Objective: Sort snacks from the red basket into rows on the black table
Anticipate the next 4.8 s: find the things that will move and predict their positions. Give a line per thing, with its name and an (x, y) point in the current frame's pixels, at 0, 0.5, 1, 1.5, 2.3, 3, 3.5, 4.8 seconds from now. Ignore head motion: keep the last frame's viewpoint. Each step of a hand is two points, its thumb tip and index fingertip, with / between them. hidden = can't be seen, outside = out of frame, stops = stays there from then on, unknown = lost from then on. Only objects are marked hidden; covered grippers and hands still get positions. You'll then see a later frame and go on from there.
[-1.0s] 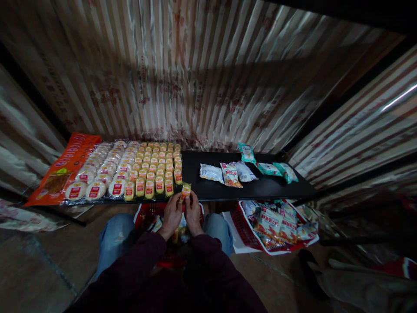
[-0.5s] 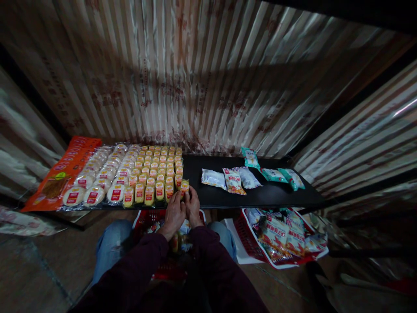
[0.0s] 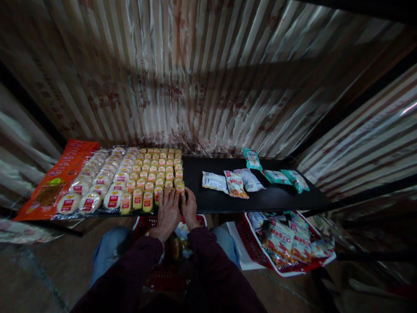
left hand: (176, 205)/(178, 192) (177, 205)/(180, 192) (181, 198)/(182, 185) (180, 196)/(180, 183) (181, 195)/(180, 182) (168, 161)/(166, 154) (168, 159)/(166, 154) (177, 249)/(185, 243)
right hand: (183, 194)/(183, 189) (183, 194)/(184, 188) (189, 179)/(187, 174) (183, 172)/(181, 167) (184, 168)/(179, 164) (185, 157)/(182, 155) (187, 155)/(185, 154) (190, 218)/(184, 213)

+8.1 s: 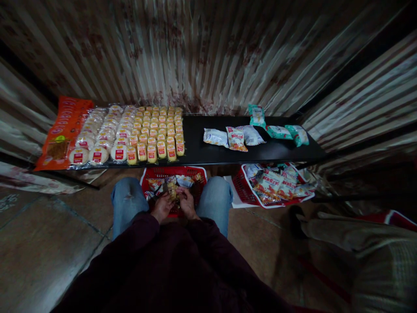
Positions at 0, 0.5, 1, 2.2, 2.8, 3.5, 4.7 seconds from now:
small yellow wrapped cake with red label: (172, 189) (170, 192) (172, 188) (179, 188) (178, 188) (178, 183) (196, 149)
left hand: (172, 196)/(171, 191) (170, 199)/(170, 193) (171, 196)/(171, 191) (177, 198)/(176, 191) (174, 193)/(174, 189) (175, 189)/(175, 184) (192, 156)/(192, 150)
right hand: (179, 193)/(178, 190) (177, 193)/(175, 190) (175, 194)/(174, 190) (178, 192)/(177, 190) (180, 191)/(178, 187) (180, 188)/(180, 184) (197, 154)/(196, 151)

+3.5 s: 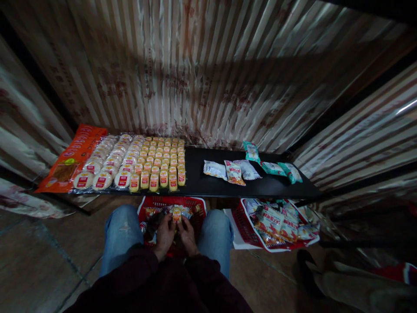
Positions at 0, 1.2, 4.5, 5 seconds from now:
small yellow wrapped cake with red label: (177, 215) (196, 180) hidden (188, 146)
left hand: (172, 222)/(173, 215) (192, 187)/(192, 180) unknown
right hand: (178, 220)/(178, 216) (197, 185)/(196, 182) unknown

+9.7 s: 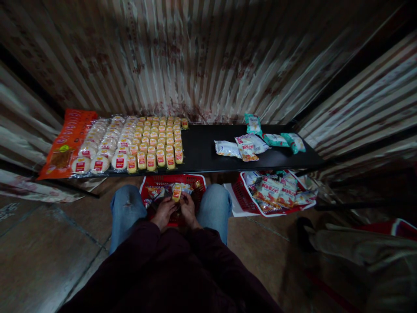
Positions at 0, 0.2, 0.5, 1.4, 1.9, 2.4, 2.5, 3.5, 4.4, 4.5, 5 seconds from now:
small yellow wrapped cake with red label: (177, 193) (176, 192) (176, 191) (173, 194) (171, 194) (169, 195) (168, 195) (169, 194) (177, 192) (178, 192) (185, 188)
left hand: (176, 201)/(173, 199) (175, 200)/(173, 198) (176, 199)/(174, 198) (174, 198)/(172, 196) (172, 198)/(172, 196) (167, 202)/(170, 198) (168, 202)/(170, 199) (172, 200)/(170, 201) (176, 203)/(174, 194) (177, 202)/(175, 194) (181, 197)/(181, 192)
right hand: (180, 198)/(179, 194) (180, 197)/(181, 193) (180, 197)/(179, 192) (177, 198)/(177, 195) (178, 198)/(177, 194) (178, 198)/(176, 194) (178, 198)/(176, 194) (172, 202)/(174, 198) (179, 198)/(179, 194) (179, 199)/(179, 193) (186, 195)/(187, 190)

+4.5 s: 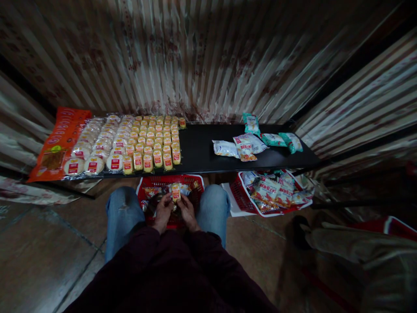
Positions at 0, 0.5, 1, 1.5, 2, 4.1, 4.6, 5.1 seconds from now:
small yellow wrapped cake with red label: (176, 193) (184, 189) (192, 176) (195, 163) (196, 151) (186, 129) stops
left hand: (175, 204)/(173, 195) (179, 199)/(179, 193) (185, 189)/(189, 181) (188, 179)/(193, 171) (192, 164)/(195, 158) unknown
right hand: (177, 200)/(177, 195) (184, 196)/(185, 191) (193, 184)/(193, 178) (196, 171)/(196, 167) (197, 158)/(198, 155) (189, 137)/(189, 136) stops

